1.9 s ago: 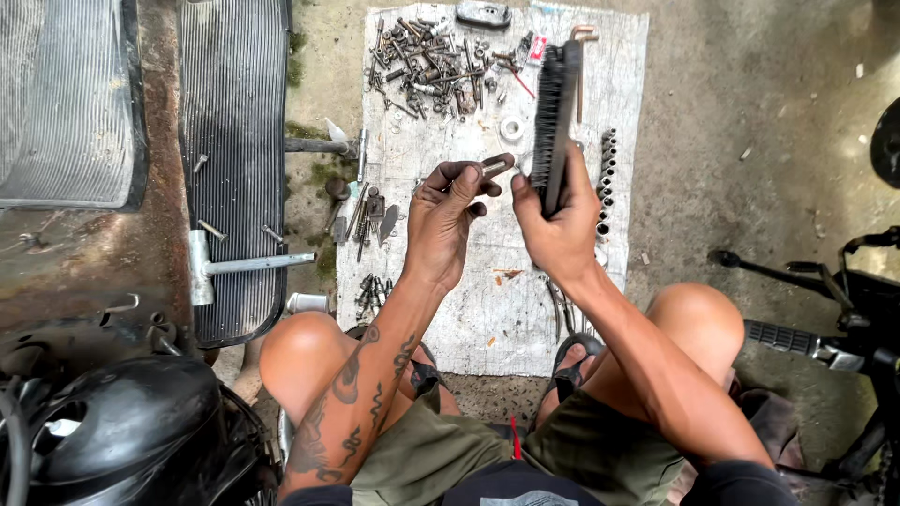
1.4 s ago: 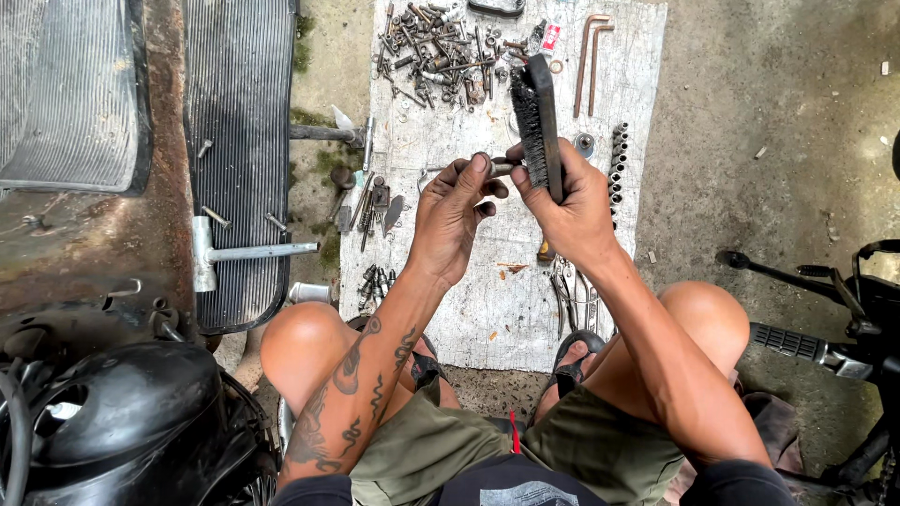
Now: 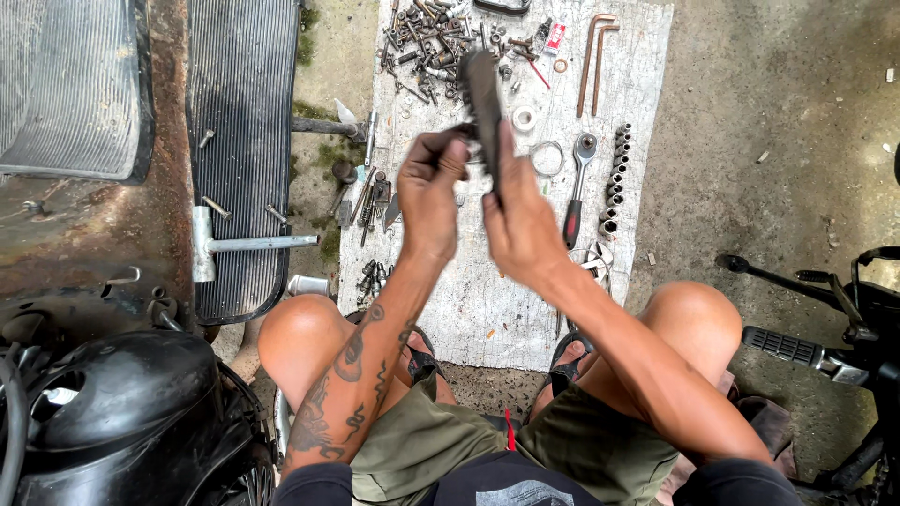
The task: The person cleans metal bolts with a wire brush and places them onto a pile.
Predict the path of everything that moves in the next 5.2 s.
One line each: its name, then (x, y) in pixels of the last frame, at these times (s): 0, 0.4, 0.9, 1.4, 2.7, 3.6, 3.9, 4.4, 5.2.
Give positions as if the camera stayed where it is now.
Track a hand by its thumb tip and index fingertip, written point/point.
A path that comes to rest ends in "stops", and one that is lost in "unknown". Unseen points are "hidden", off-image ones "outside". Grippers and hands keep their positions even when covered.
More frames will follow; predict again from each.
wire brush: (487, 129) (461, 153) (543, 151) (609, 134) (697, 114) (630, 99) (582, 102) (584, 111) (555, 110)
metal bolt: (464, 138) (421, 115) hidden hidden hidden hidden hidden hidden hidden
metal bolt: hidden hidden hidden hidden (444, 111) (487, 76) (507, 116) (513, 134) (500, 145)
left hand: (467, 142)/(467, 146) (428, 121)/(428, 125) (391, 104)/(391, 112) (382, 226)/(389, 230) (456, 112)/(451, 106) (494, 72)/(480, 47) (518, 115)/(518, 91) (511, 147)/(502, 114) (499, 151)/(504, 142)
right hand: (503, 191)/(518, 118) (474, 209)/(482, 145) (526, 189)/(547, 128) (602, 160)/(634, 99) (688, 152)/(737, 88) (598, 130)/(606, 125) (549, 121)/(553, 120) (535, 136)/(541, 129) (556, 153)/(578, 90)

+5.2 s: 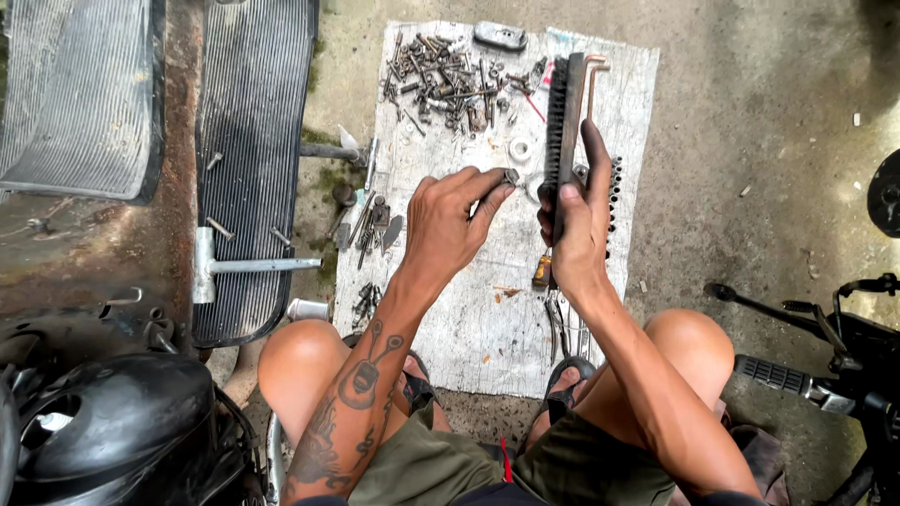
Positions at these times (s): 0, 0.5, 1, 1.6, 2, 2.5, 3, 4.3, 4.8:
wire brush: (562, 148) (522, 151) (512, 173) (535, 148) (530, 152) (484, 198) (511, 167) (509, 149) (546, 153)
metal bolt: (509, 177) (495, 167) (442, 120) (510, 178) (520, 184) (447, 104) (460, 137) (469, 132) (486, 163)
left hand: (508, 183)/(512, 175) (489, 178)/(498, 167) (426, 128)/(449, 124) (508, 186)/(512, 178) (516, 191)/(527, 192) (438, 120)/(443, 104) (452, 146)/(466, 138) (454, 147)/(479, 169) (469, 164)/(492, 191)
right hand: (564, 188)/(583, 129) (524, 206)/(543, 153) (509, 207)/(525, 158) (534, 208)/(554, 149) (542, 205)/(554, 153) (496, 240)/(492, 194) (522, 220)/(523, 169) (523, 205)/(535, 151) (539, 203)/(578, 140)

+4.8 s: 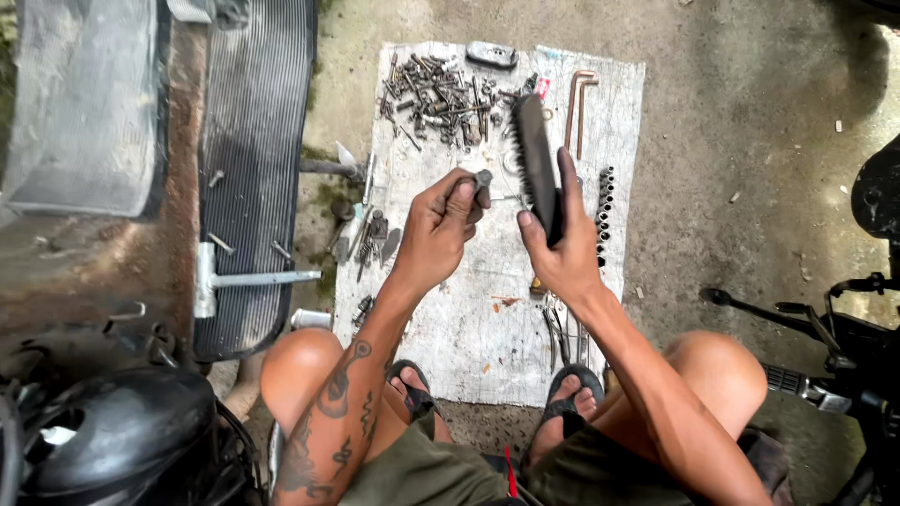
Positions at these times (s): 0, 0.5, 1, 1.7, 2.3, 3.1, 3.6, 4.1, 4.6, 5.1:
wire brush: (539, 169) (575, 168) (562, 164) (518, 182) (499, 196) (536, 194) (556, 185) (551, 177) (573, 165) (527, 179)
metal bolt: (481, 180) (518, 209) (511, 192) (496, 201) (478, 197) (512, 206) (471, 181) (515, 204) (520, 213) (508, 207)
left hand: (465, 180)/(487, 205) (510, 210)/(526, 205) (506, 202)/(511, 187) (496, 207)/(504, 202) (475, 203)/(489, 202) (507, 211)/(518, 213) (478, 190)/(475, 183) (518, 211)/(518, 187) (524, 221)/(528, 200) (509, 213)/(513, 205)
right hand: (534, 216)/(569, 155) (604, 217)/(576, 168) (585, 195)/(563, 164) (537, 230)/(544, 178) (533, 241)/(539, 194) (548, 242)/(569, 190) (552, 228)/(570, 174) (529, 217)/(543, 181) (543, 206)/(562, 172) (547, 226)/(559, 175)

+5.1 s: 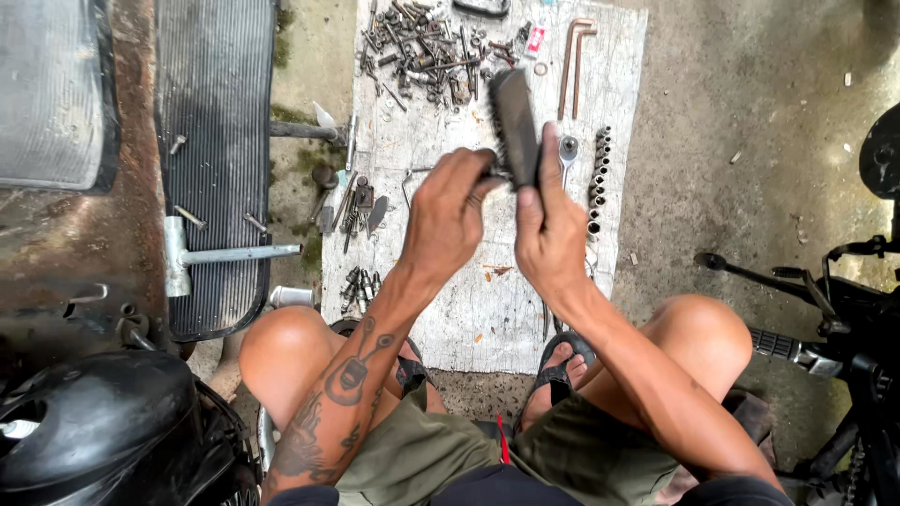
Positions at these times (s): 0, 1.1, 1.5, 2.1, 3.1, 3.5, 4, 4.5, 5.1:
wire brush: (517, 141) (587, 129) (608, 131) (593, 126) (522, 126) (606, 128) (601, 138) (593, 125) (511, 127)
metal bolt: (496, 171) (519, 162) (529, 163) (516, 167) (494, 160) (504, 160) (517, 175) (516, 169) (481, 151)
left hand: (498, 179)/(502, 169) (506, 170)/(518, 149) (518, 186)/(526, 185) (504, 182)/(514, 178) (474, 170)/(489, 173) (491, 173)/(497, 162) (505, 190)/(515, 168) (513, 189)/(507, 171) (484, 165)/(483, 155)
right hand: (539, 192)/(553, 135) (536, 159)/(536, 176) (548, 163)/(540, 154) (547, 170)/(556, 131) (537, 177)/(556, 120) (605, 140)/(550, 142) (536, 168)/(534, 165) (546, 171)/(550, 132) (531, 189)/(545, 132)

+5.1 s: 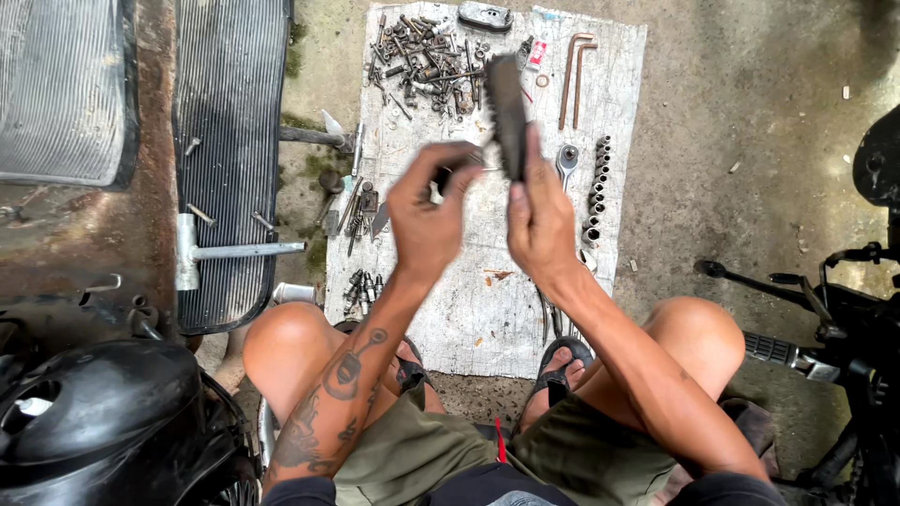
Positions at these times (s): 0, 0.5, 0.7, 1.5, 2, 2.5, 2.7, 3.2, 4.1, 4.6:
wire brush: (510, 129) (567, 125) (579, 121) (518, 146) (498, 131) (499, 125) (501, 131) (509, 133) (517, 134) (519, 124)
metal bolt: (481, 150) (500, 162) (508, 170) (489, 170) (486, 173) (484, 171) (481, 165) (488, 163) (481, 168) (467, 149)
left hand: (484, 164)/(483, 155) (497, 175)/(488, 161) (503, 179)/(499, 165) (483, 174)/(489, 185) (481, 179)/(483, 187) (488, 175)/(491, 190) (481, 173)/(483, 184) (483, 165)/(486, 175) (478, 173)/(479, 180) (455, 156)/(468, 170)
right hand: (530, 189)/(542, 134) (536, 163)/(557, 132) (539, 160)/(556, 126) (514, 194)/(547, 145) (505, 190)/(507, 135) (506, 191)/(515, 134) (506, 190)/(513, 131) (509, 194)/(529, 130) (514, 192)/(541, 122) (535, 187)/(542, 125)

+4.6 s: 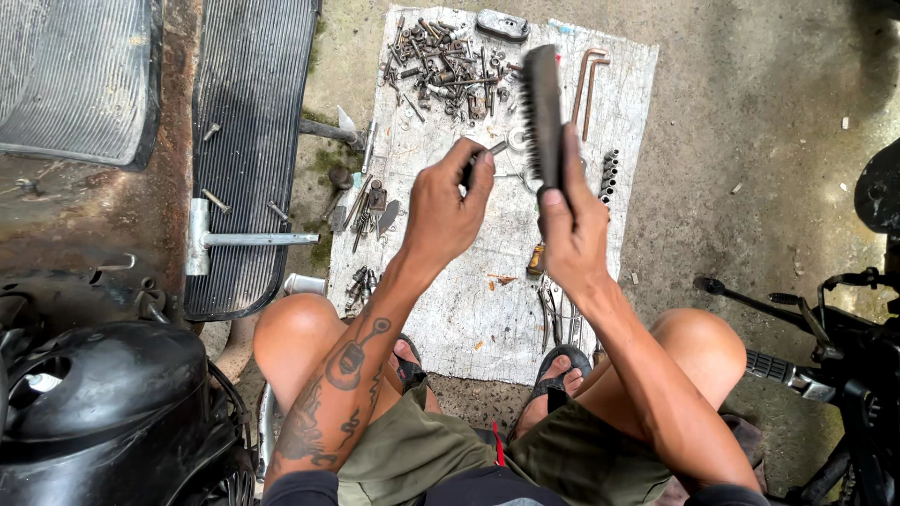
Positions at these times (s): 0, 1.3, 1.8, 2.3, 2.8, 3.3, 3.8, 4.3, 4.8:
wire brush: (546, 129) (574, 135) (594, 134) (595, 135) (553, 128) (546, 109) (514, 128) (524, 126) (532, 125)
metal bolt: (492, 150) (524, 176) (534, 171) (536, 171) (522, 163) (512, 152) (492, 145) stops
left hand: (481, 156)/(491, 171) (517, 182)/(526, 167) (525, 181)/(533, 155) (529, 182)/(536, 155) (524, 178)/(520, 161) (511, 168)/(508, 157) (496, 162)/(489, 149) stops
right hand: (557, 192)/(569, 132) (543, 181)/(544, 191) (554, 175)/(550, 176) (558, 170)/(552, 173) (576, 184)/(604, 123) (548, 168)/(563, 120) (533, 178)/(544, 128) (542, 171)/(556, 118) (536, 174)/(544, 128)

